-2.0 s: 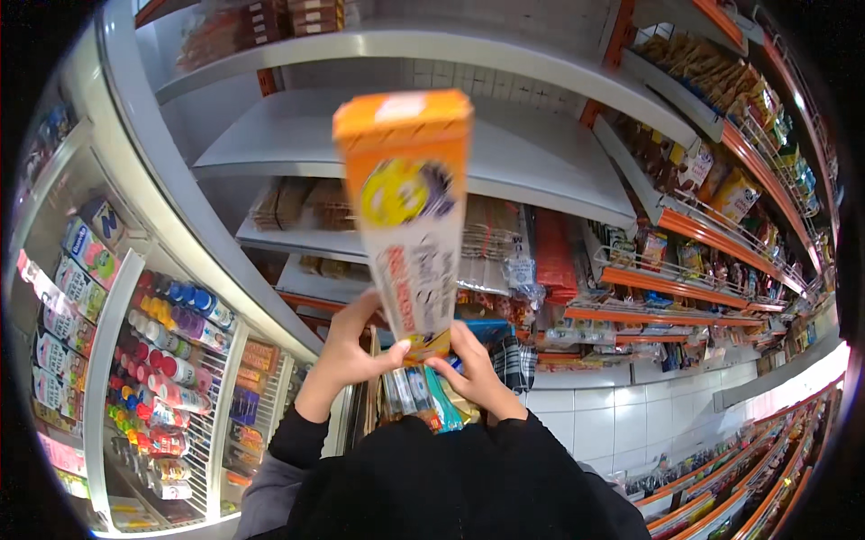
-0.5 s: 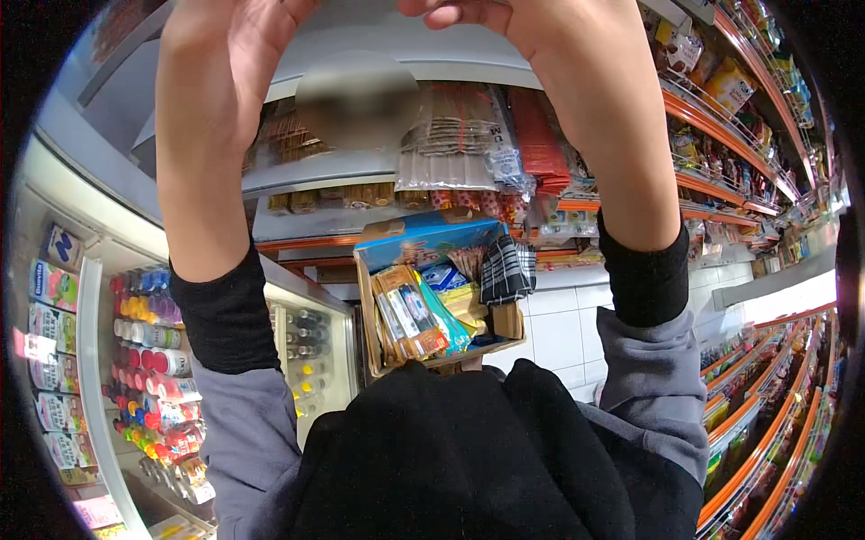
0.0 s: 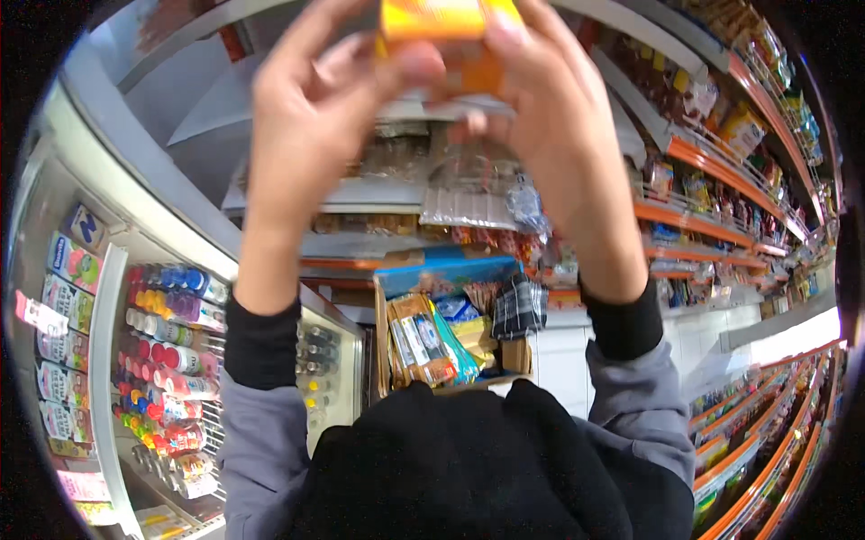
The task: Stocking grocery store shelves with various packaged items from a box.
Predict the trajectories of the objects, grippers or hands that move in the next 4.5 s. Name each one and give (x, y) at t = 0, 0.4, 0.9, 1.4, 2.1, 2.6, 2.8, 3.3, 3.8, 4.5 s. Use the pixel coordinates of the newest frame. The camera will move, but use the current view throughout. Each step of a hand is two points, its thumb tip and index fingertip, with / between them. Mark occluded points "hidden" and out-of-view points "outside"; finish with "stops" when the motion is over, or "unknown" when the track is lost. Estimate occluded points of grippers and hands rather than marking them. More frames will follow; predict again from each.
orange and white incense boxes: (446, 34) (360, 127) (344, 114) (339, 76) (332, 55) stops
left hand: (447, 41)/outside (387, 323)/(339, 253) (355, 201)/(334, 150) (335, 132)/(314, 116) (320, 99)/(308, 82) stops
right hand: outside (397, 329)/(423, 195) (365, 181)/(382, 137) (360, 125)/(381, 87) (339, 102)/(352, 64) (337, 97)/(352, 66) (337, 96)/(350, 65) (338, 101)/(357, 63) (341, 101)/(361, 63) (339, 94)/(356, 79)

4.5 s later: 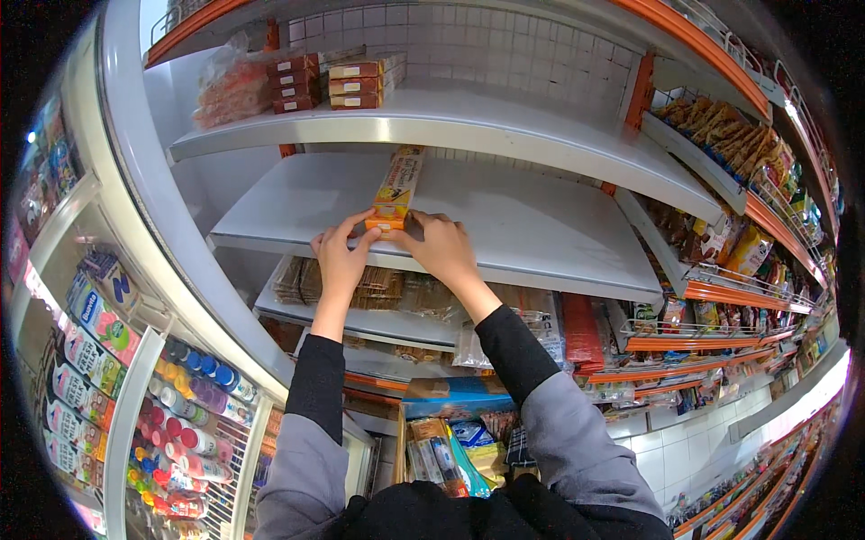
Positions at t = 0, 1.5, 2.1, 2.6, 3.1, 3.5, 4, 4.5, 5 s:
left hand: (378, 232)/(371, 212) (377, 233)/(368, 211) (378, 233)/(367, 211) (377, 232)/(364, 211) (371, 229)/(357, 210) (325, 165)/(314, 147) (352, 51)/(340, 91) (321, 58)/(353, 94) (338, 74)/(358, 111)
right hand: (396, 233)/(412, 217) (395, 231)/(410, 209) (396, 231)/(409, 218) (395, 236)/(408, 226) (395, 241)/(408, 229) (394, 179)/(385, 165) (370, 73)/(363, 86) (417, 97)/(406, 91) (391, 60)/(363, 123)

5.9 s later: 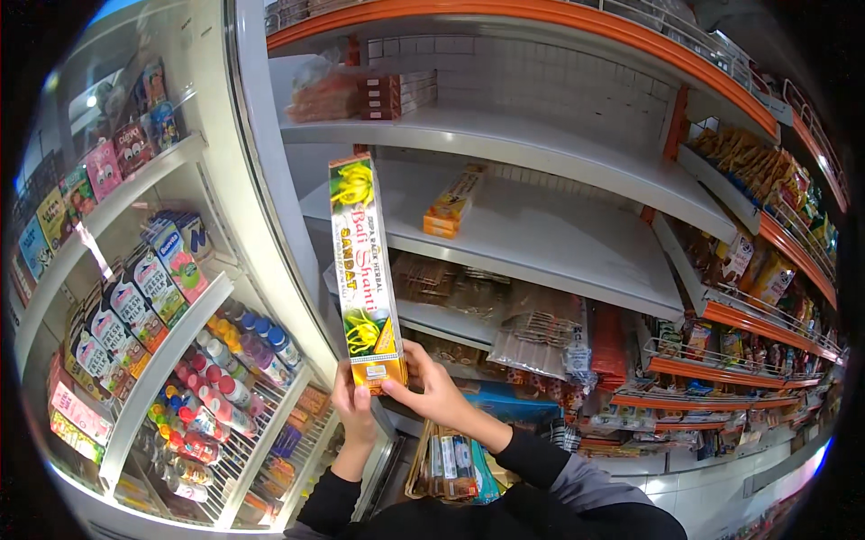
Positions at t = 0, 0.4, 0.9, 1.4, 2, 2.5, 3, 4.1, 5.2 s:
stack of yellow-flower Sandat incense boxes: (364, 270) (382, 260) (384, 220) (387, 215) (406, 195) (414, 194) stops
stack of brown Gaharu incense boxes: (395, 94) (395, 94) (395, 94) (395, 94) (395, 94) (395, 94) (395, 94) (389, 95) (386, 110)
left hand: (360, 384)/(363, 360) (362, 336)/(373, 330) (356, 251)/(374, 256) (386, 267)/(359, 256) (401, 235)/(370, 226) (408, 228)/(377, 221) (410, 229)/(382, 220) (400, 113)/(353, 109) (394, 137)/(344, 124)
right hand: (385, 384)/(391, 342) (389, 333)/(393, 320) (386, 239)/(373, 259) (438, 244)/(437, 240) (503, 216)/(508, 209) (500, 220)/(504, 214) (501, 220)/(505, 214) (402, 105)/(409, 90) (439, 114)/(433, 152)

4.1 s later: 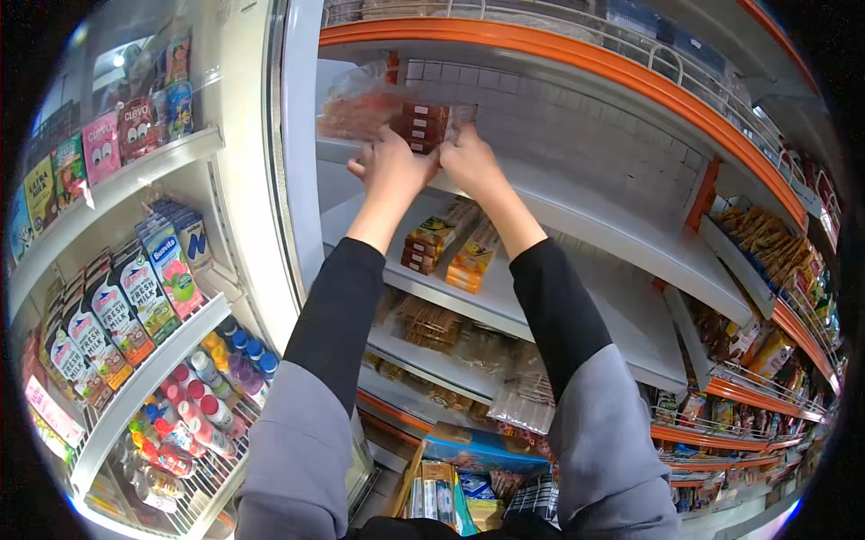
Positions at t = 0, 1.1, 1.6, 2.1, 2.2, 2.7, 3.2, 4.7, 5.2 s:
stack of brown Gaharu incense boxes: (432, 127) (432, 145) (437, 202) (391, 361) (380, 362) (378, 306) (373, 265) (374, 212) (372, 211)
left hand: (440, 149)/(388, 134) (437, 178)/(382, 152) (448, 314)/(375, 262) (434, 468)/(366, 453) (425, 463)/(364, 454) (400, 403)/(349, 384) (391, 339)/(344, 321) (362, 249)/(329, 235) (359, 241)/(329, 230)
right hand: (445, 142)/(454, 125) (495, 164)/(469, 199) (455, 233)/(417, 236) (407, 470)/(425, 394) (397, 464)/(414, 395) (385, 367)/(392, 342) (378, 278)/(365, 289) (503, 253)/(499, 256) (500, 254)/(499, 255)

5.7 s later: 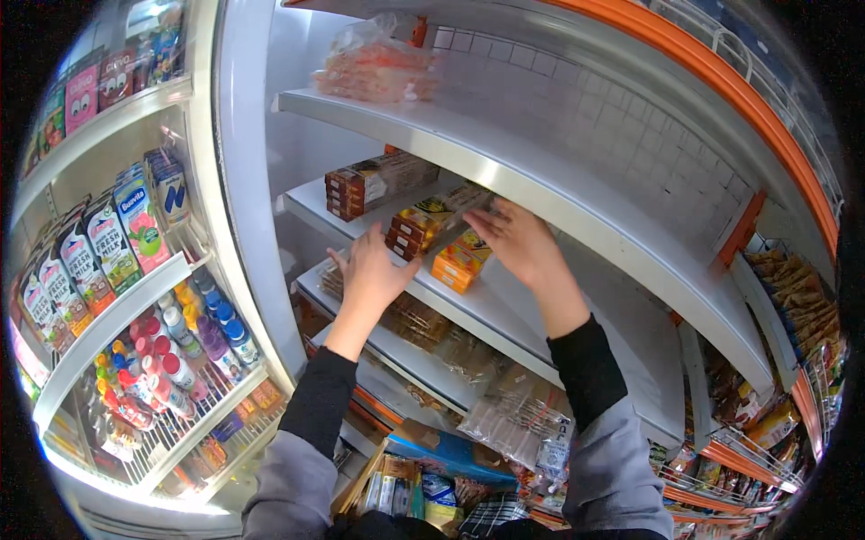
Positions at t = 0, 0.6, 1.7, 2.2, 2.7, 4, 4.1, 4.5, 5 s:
orange and white incense boxes: (469, 252) (469, 252) (466, 252) (468, 241) (450, 236) hidden hidden hidden hidden
stack of yellow-flower Sandat incense boxes: (432, 221) (425, 220) (406, 205) (407, 203) (407, 203) hidden hidden hidden hidden
left hand: (417, 264)/(374, 224) (407, 259)/(365, 220) (396, 251)/(349, 220) (459, 289)/(409, 242) (438, 278)/(386, 233) (395, 530)/(392, 523) (377, 517)/(374, 515) (368, 507)/(363, 510) (368, 506)/(364, 508)
right hand: (500, 202)/(489, 198) (436, 197)/(431, 193) (494, 210)/(497, 202) (501, 225)/(496, 227) (482, 218)/(478, 222) outside/(430, 536) outside/(414, 532) (378, 526)/(388, 523) (376, 517)/(389, 522)

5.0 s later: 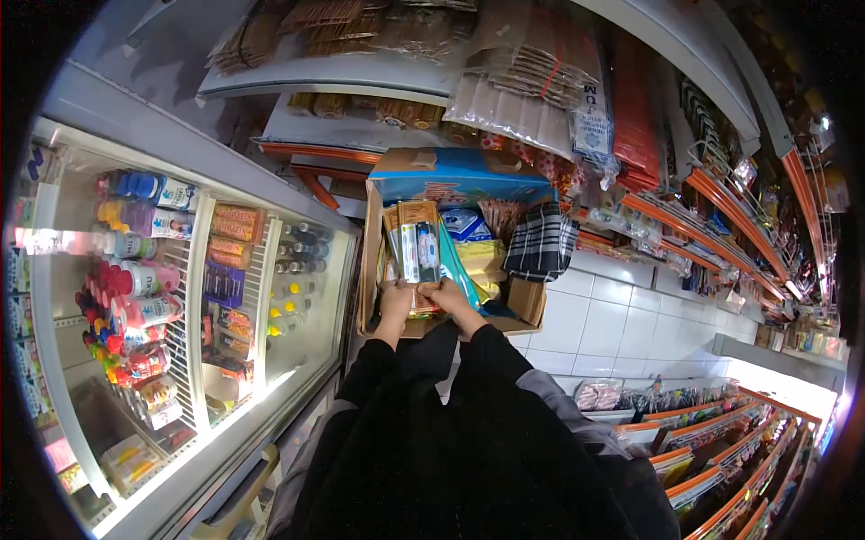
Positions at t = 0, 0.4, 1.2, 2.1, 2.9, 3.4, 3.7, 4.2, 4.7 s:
bunch of gold and white incense packets: (415, 251) (428, 255) (420, 260) (418, 256) (424, 256) (418, 254) (419, 254) (417, 257) (453, 263)
left hand: (403, 279)/(401, 283) (419, 280)/(421, 283) (413, 276)/(407, 271) (413, 278)/(406, 265) (416, 279)/(416, 267) (417, 280)/(410, 269) (416, 278)/(407, 264) (401, 269)/(402, 266) (401, 271)/(406, 274)
right hand: (415, 289)/(433, 289) (452, 287)/(465, 279) (435, 297)/(450, 280) (432, 286)/(443, 269) (438, 281)/(449, 272) (430, 282)/(445, 272) (427, 281)/(444, 272) (431, 274)/(438, 271) (472, 278)/(469, 275)

